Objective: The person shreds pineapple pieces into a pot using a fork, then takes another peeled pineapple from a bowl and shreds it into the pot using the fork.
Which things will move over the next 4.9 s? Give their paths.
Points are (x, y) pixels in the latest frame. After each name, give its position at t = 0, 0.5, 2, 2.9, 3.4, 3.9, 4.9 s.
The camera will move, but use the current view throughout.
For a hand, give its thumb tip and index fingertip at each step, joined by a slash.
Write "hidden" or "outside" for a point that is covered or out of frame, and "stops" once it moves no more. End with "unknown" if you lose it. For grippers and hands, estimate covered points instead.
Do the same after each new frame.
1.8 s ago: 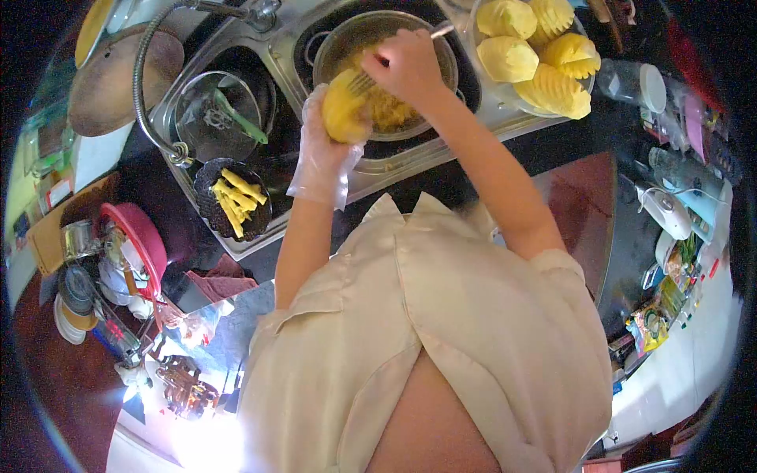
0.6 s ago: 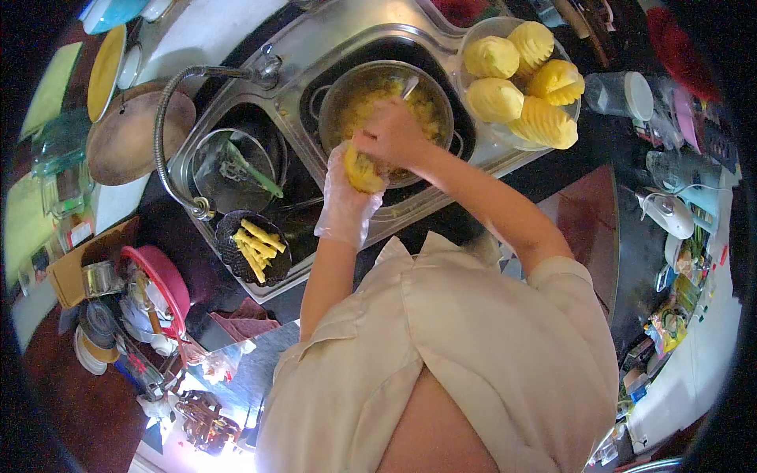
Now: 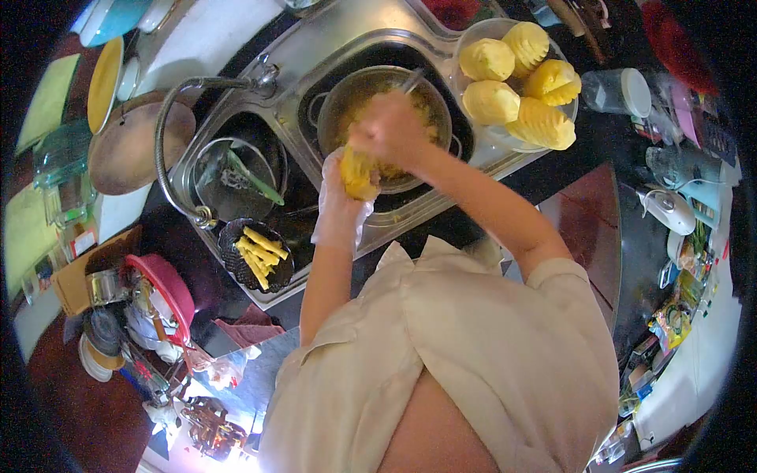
metal fork: (392, 108) (405, 102) (409, 110) (384, 118) (392, 98) (401, 94) (394, 117)
right hand: (355, 132)/(371, 133) (367, 123)/(382, 123) (371, 117)/(387, 119) (350, 134)/(366, 136) (360, 115)/(373, 115) (362, 106)/(382, 110) (354, 137)/(370, 140)

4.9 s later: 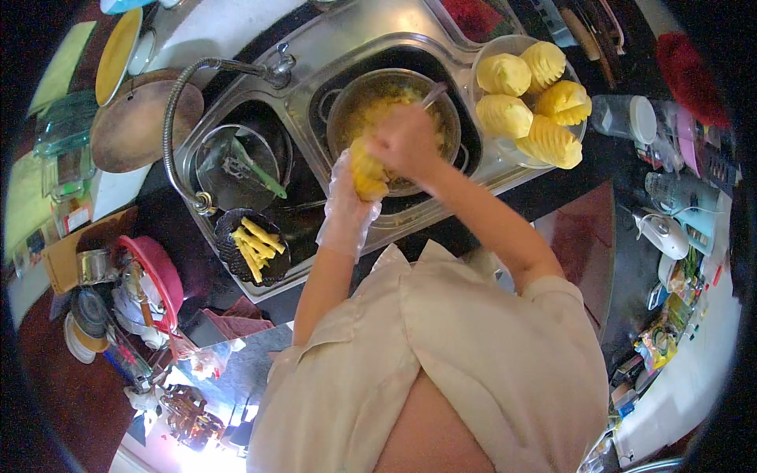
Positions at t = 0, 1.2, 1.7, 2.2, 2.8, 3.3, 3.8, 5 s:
peeled yellow pineapple piece: (367, 169) (372, 151) (381, 153) (377, 151) (371, 151) (378, 147) (375, 154) (370, 155)
metal fork: (408, 121) (412, 159) (434, 145) (419, 167) (422, 163) (422, 150) (424, 161) (428, 150)
left hand: (351, 146)/(363, 145) (351, 132)/(365, 128) (365, 136)/(375, 139) (359, 127)/(374, 133) (347, 135)/(365, 133) (361, 131)/(377, 130) (376, 150)/(366, 147) (346, 138)/(360, 132)
right hand: (366, 136)/(382, 142) (400, 154)/(402, 151) (415, 152)/(411, 148) (407, 163)/(404, 154) (407, 158)/(402, 154) (405, 144)/(402, 135) (412, 162)/(409, 155) (427, 142)/(427, 159)

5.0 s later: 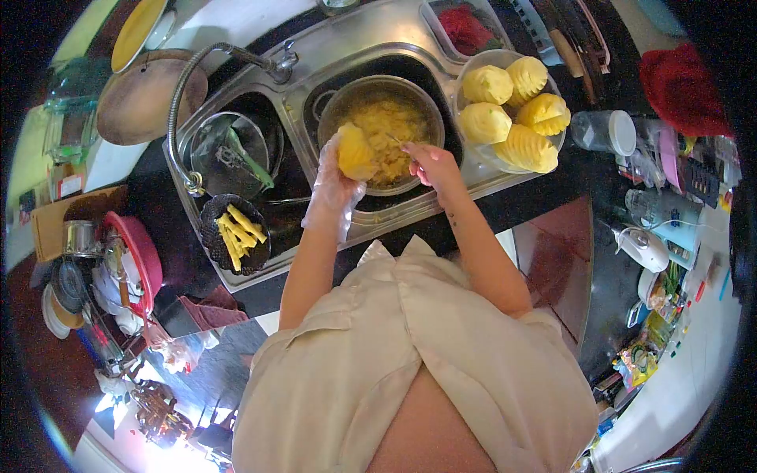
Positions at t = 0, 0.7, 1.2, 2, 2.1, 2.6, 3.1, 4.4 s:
peeled yellow pineapple piece: (356, 153) (354, 164) (351, 162) (350, 170) (351, 163) (356, 167) (357, 172) (350, 168)
metal fork: (412, 151) (393, 131) (396, 105) (381, 118) (382, 117) (381, 124) (386, 122) (387, 118)
left hand: (335, 134)/(350, 130) (339, 145)/(352, 140) (339, 151)/(350, 149) (334, 149)/(347, 150) (337, 144)/(349, 145) (347, 147)/(366, 147) (343, 152)/(357, 150) (340, 154)/(352, 154)
right hand: (411, 144)/(410, 160) (359, 132)/(377, 141) (358, 125)/(378, 128) (350, 130)/(372, 135) (347, 128)/(368, 132) (352, 141)/(367, 140) (353, 137)/(368, 140) (351, 131)/(370, 133)

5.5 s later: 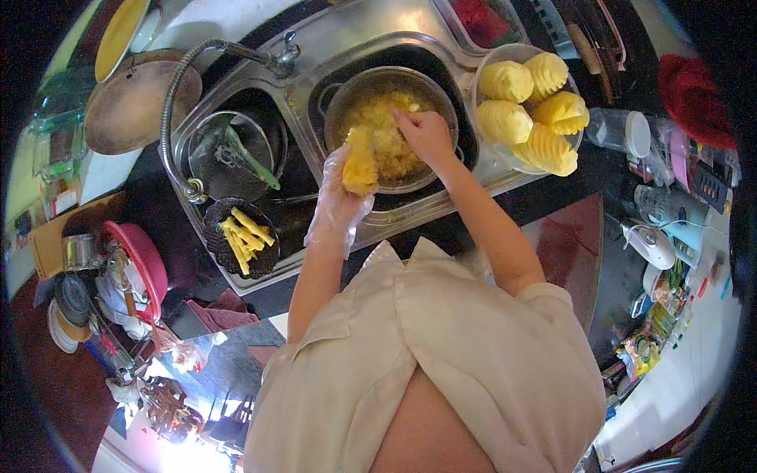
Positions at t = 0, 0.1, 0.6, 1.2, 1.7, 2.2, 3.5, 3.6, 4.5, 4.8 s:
peeled yellow pineapple piece: (360, 162) (367, 163) (373, 168) (366, 160) (370, 162) (370, 161) (377, 158) (376, 157) (375, 166) (370, 169)
metal fork: (414, 127) (410, 136) (409, 116) (410, 107) (412, 108) (412, 104) (419, 147) (414, 153) (407, 167) (392, 164)
left hand: (343, 148)/(357, 142) (346, 144)/(360, 138) (361, 157)/(375, 155) (372, 162)/(370, 153) (360, 157)/(373, 153) (360, 157)/(373, 155) (365, 154)/(379, 154) (366, 150)/(380, 151) (372, 154)/(386, 151) (361, 160)/(375, 159)
right hand: (393, 116)/(403, 137) (387, 127)/(399, 145) (371, 132)/(386, 135) (372, 121)/(389, 123) (374, 124)/(392, 126) (371, 117)/(388, 122) (411, 137)/(412, 132) (401, 150)/(400, 145) (392, 166)/(397, 165) (382, 161)/(390, 161)

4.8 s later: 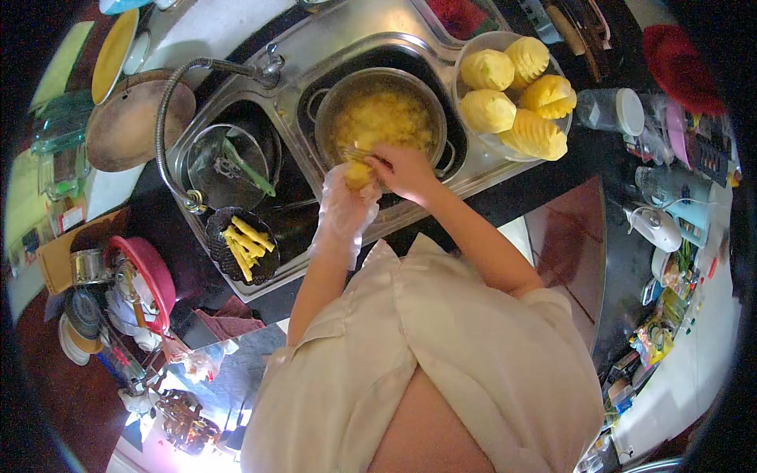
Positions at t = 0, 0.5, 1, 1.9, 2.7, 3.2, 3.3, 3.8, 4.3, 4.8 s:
metal fork: (381, 163) (403, 139) (397, 165) (392, 164) (408, 140) (381, 162) (379, 162) (410, 132) (385, 174) (384, 172)
left hand: (350, 161)/(363, 159) (348, 166)/(368, 163) (356, 153)/(369, 154) (357, 160)/(367, 164) (350, 164)/(362, 168) (362, 167)/(369, 178) (361, 164)/(369, 175) (355, 170)/(368, 173) (353, 160)/(368, 154) (350, 157)/(364, 155)
right hand: (370, 161)/(379, 160) (389, 139)/(395, 140) (384, 163)/(384, 163) (378, 163)/(382, 160) (396, 135)/(396, 137) (368, 161)/(374, 161) (367, 158)/(374, 157) (399, 128)/(404, 129) (373, 179)/(380, 177) (374, 172)/(382, 172)

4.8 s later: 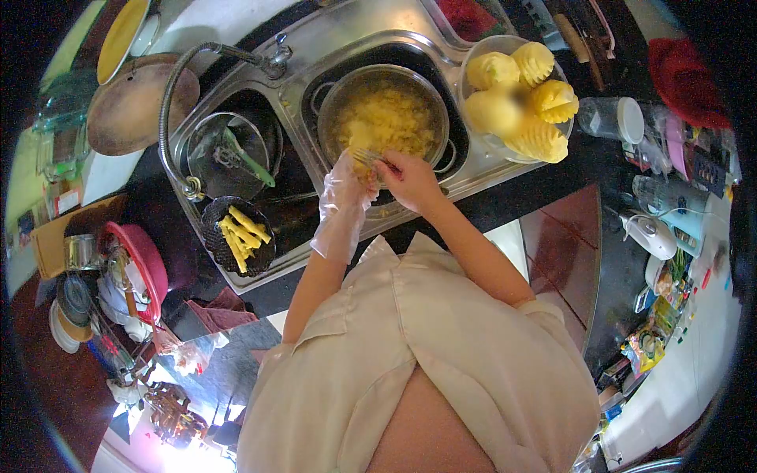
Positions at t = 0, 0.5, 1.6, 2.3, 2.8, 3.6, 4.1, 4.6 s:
peeled yellow pineapple piece: (362, 156) (363, 155) (372, 152) (367, 155) (364, 154) (405, 158) (414, 144) (381, 166)
metal fork: (387, 167) (378, 155) (395, 170) (405, 138) (398, 170) (438, 141) (447, 158) (400, 161)
left hand: (353, 151)/(367, 149) (355, 156)/(363, 166) (362, 158)/(373, 156) (362, 168)/(369, 164) (358, 159)/(371, 158) (391, 167)/(381, 155) (405, 159)/(397, 162) (375, 180)/(373, 172)
right hand: (377, 166)/(385, 167) (368, 154)/(374, 153) (384, 170)/(391, 169) (387, 133)/(391, 128) (383, 168)/(389, 169) (425, 136)/(423, 142) (440, 153)/(437, 159) (391, 159)/(393, 155)

